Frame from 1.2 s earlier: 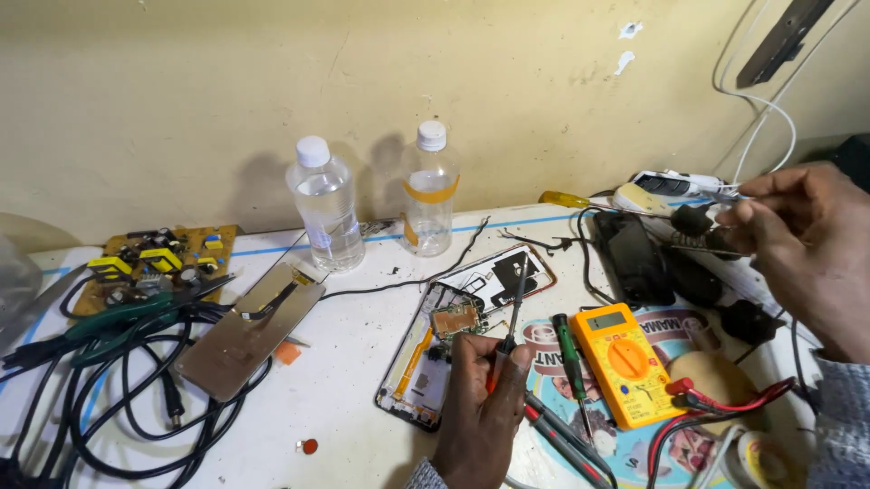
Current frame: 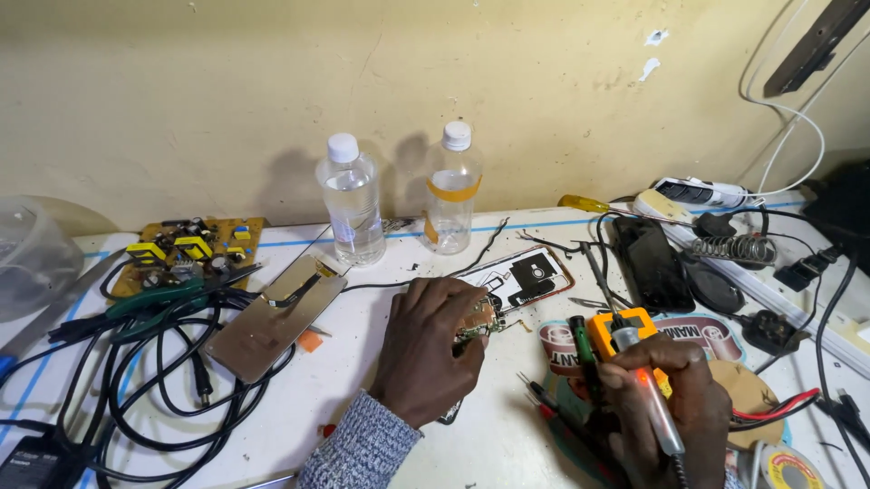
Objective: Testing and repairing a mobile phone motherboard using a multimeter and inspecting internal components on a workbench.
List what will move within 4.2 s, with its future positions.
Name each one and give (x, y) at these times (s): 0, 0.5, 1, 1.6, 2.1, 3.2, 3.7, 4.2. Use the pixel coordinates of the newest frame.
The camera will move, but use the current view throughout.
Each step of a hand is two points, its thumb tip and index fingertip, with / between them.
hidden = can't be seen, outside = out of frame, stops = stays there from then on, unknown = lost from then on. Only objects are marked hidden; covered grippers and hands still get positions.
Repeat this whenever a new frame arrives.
soldering iron with clear handle: (628, 345) (597, 354) (581, 377) (570, 378) (575, 376) (576, 374) (748, 306) (845, 268)
small green phone motherboard: (477, 322) (480, 298) (468, 289) stops
left hand: (479, 340)/(486, 292) (450, 297)/(465, 287) (459, 293)/(457, 279) (458, 294)/(456, 284) (460, 294)/(461, 283) (460, 292)/(461, 283) (465, 298)/(465, 282) (464, 303)/(463, 284)
right hand: (614, 368)/(631, 364) (616, 379)/(614, 345) (591, 389)/(602, 372) stops

